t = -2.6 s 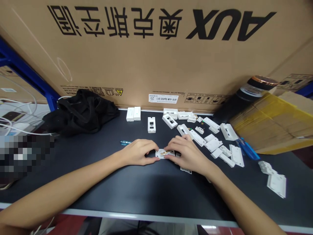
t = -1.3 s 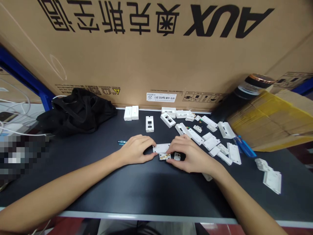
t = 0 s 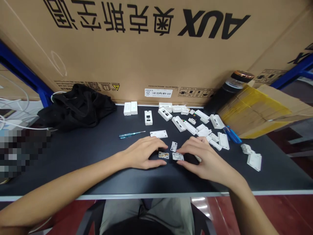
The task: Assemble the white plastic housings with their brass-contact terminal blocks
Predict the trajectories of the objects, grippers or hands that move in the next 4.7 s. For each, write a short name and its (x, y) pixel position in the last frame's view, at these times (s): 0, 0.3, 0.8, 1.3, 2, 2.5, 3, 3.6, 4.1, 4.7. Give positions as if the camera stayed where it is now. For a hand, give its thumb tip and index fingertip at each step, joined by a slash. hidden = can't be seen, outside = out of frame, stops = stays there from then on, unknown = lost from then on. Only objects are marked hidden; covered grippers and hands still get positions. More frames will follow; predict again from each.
small white terminal block cover: (178, 157) (178, 168) (173, 171) (170, 173) (166, 168) (169, 171) (171, 175) (170, 173) (175, 182) (164, 166)
left hand: (166, 166)/(168, 150) (179, 179)/(178, 165) (174, 174)/(174, 170) (166, 173)/(172, 170) (166, 169)/(170, 165) (167, 173)/(172, 169) (166, 175)/(174, 171) (167, 173)/(172, 170) (169, 181)/(179, 176) (164, 165)/(165, 162)
right hand: (179, 162)/(178, 156) (179, 172)/(177, 163) (182, 174)/(177, 176) (176, 173)/(177, 182) (174, 174)/(171, 174) (176, 175)/(175, 179) (174, 175)/(175, 181) (177, 177)/(175, 181) (175, 182)/(177, 185) (178, 152)/(176, 147)

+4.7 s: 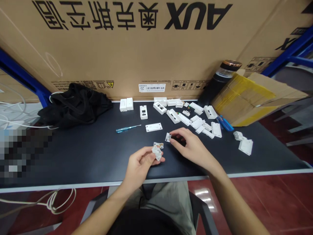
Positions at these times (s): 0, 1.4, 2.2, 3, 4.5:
small white terminal block cover: (157, 153) (161, 152) (161, 149) (157, 157) (161, 144)
small white insert with holes: (168, 137) (173, 133) stops
left hand: (157, 152)/(159, 150) (147, 136)/(150, 143) (159, 157)/(158, 141) (160, 161)/(160, 153) (160, 152)/(156, 132)
right hand: (171, 140)/(169, 136) (163, 149)/(166, 152) (165, 147)/(167, 150) (163, 156)/(161, 158) (163, 142)/(165, 144)

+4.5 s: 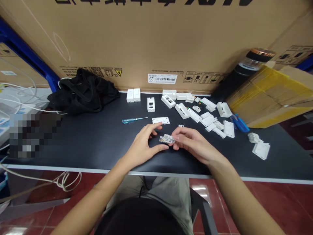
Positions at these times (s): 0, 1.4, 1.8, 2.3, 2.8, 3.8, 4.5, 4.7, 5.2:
flat white base plate with corner holes: (161, 121) (161, 121) (161, 121) (161, 121) (164, 129) (166, 144) (164, 145) (166, 145) (167, 143)
brass-contact terminal block: (165, 140) (164, 141) (165, 141) (169, 153) (183, 134) (166, 142) (164, 143) (167, 143) (168, 143)
small white terminal block cover: (169, 138) (164, 139) (165, 140) (169, 150) (183, 132) (166, 141) (164, 142) (167, 142) (168, 142)
left hand: (167, 147)/(164, 126) (162, 141)/(161, 142) (160, 142)/(162, 143) (165, 152)/(164, 148) (157, 134)/(156, 133) (160, 147)/(163, 144) (159, 147)/(160, 145) (160, 146)/(162, 140) (158, 115)/(154, 115)
right hand: (172, 136)/(173, 139) (171, 143)/(166, 142) (172, 149)/(165, 141) (172, 154)/(170, 154) (184, 135)/(182, 132) (170, 146)/(170, 144) (167, 145)/(167, 145) (167, 141)/(168, 137) (189, 116)/(191, 117)

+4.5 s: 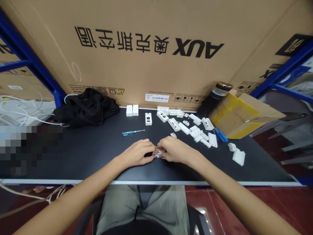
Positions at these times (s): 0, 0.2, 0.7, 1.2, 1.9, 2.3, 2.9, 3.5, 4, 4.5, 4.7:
flat white base plate with corner holes: (159, 155) (161, 155) (162, 152) (162, 152) (162, 152) (156, 146) (154, 145) stops
brass-contact terminal block: (159, 153) (162, 153) (163, 152) (163, 152) (163, 152) (157, 146) (154, 144) stops
small white terminal block cover: (159, 151) (162, 151) (163, 151) (163, 151) (163, 151) (157, 146) (154, 144) stops
white housing with rectangular openings: (148, 119) (148, 119) (152, 122) (148, 146) (170, 166) (175, 164) (170, 164) (161, 159) (158, 158) stops
white housing with rectangular openings: (174, 125) (174, 125) (177, 123) (178, 153) (180, 143) stops
white rocker switch cover: (190, 152) (190, 152) (190, 152) (190, 152) (190, 152) (190, 152) (201, 151) (185, 160) (172, 159) (161, 160) (161, 160)
left hand: (156, 157)/(156, 155) (157, 155)/(158, 150) (154, 128)/(150, 128) (142, 136)/(143, 145) (156, 152)/(156, 160) (150, 149)/(150, 147) (171, 170)/(168, 160) (161, 165)/(158, 153) (159, 160)/(153, 156) stops
right hand: (162, 155)/(162, 155) (162, 151)/(163, 148) (180, 129)/(181, 130) (185, 161)/(186, 160) (172, 175)/(170, 161) (190, 160)/(190, 150) (199, 152)/(202, 150) (189, 157)/(187, 152) (174, 157)/(176, 152) (166, 161)/(164, 155) (166, 161)/(165, 155)

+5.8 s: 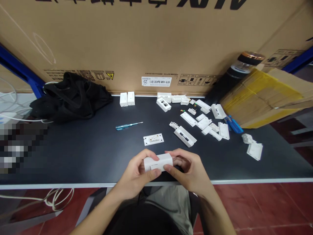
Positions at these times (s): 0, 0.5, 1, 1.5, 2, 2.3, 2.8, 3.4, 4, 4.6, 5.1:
white rocker switch cover: (158, 167) (161, 167) (159, 164) (160, 165) (160, 167) (158, 167) (162, 167) (161, 169) (161, 169) (157, 172) (160, 184)
left hand: (161, 170)/(155, 163) (158, 165)/(153, 161) (156, 158)/(152, 159) (155, 159)/(158, 158) (154, 154)/(159, 158) (155, 152)/(161, 159) (159, 160)/(161, 158) (163, 165)/(162, 161) (165, 167)/(161, 162) (164, 169)/(158, 162) (161, 169)/(159, 158)
right hand: (164, 169)/(165, 156) (165, 172)/(164, 157) (164, 169)/(160, 160) (166, 169)/(161, 161) (161, 173)/(156, 163) (161, 170)/(153, 163) (163, 171)/(163, 156) (163, 171)/(163, 162) (165, 170)/(165, 159) (166, 169)/(165, 156) (161, 177)/(160, 168)

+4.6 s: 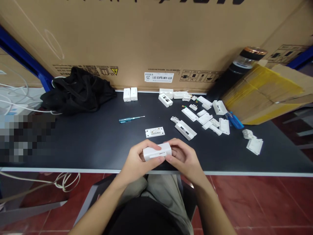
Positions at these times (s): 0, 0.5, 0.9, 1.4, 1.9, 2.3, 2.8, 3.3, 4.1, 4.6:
white housing with rectangular openings: (157, 152) (156, 155) (159, 159) (157, 154) (152, 149) (152, 149) (150, 151) (152, 152) (155, 154) (155, 156)
white rocker switch cover: (158, 156) (159, 158) (161, 159) (161, 155) (162, 142) (167, 143) (152, 151) (153, 153) (157, 156) (156, 156)
left hand: (164, 157)/(159, 151) (161, 156)/(160, 148) (165, 158)/(163, 149) (151, 138)/(156, 141) (156, 145)/(155, 141) (153, 143)/(154, 141) (152, 146)/(156, 143) (158, 154)/(157, 144) (157, 155)/(158, 146) (158, 156)/(158, 149)
right hand: (166, 157)/(165, 145) (161, 164)/(160, 155) (165, 164)/(164, 159) (163, 160)/(165, 157) (164, 146)/(161, 142) (169, 147)/(165, 142) (161, 153)/(155, 148) (164, 157)/(156, 151) (163, 155)/(160, 145) (159, 155)/(160, 148)

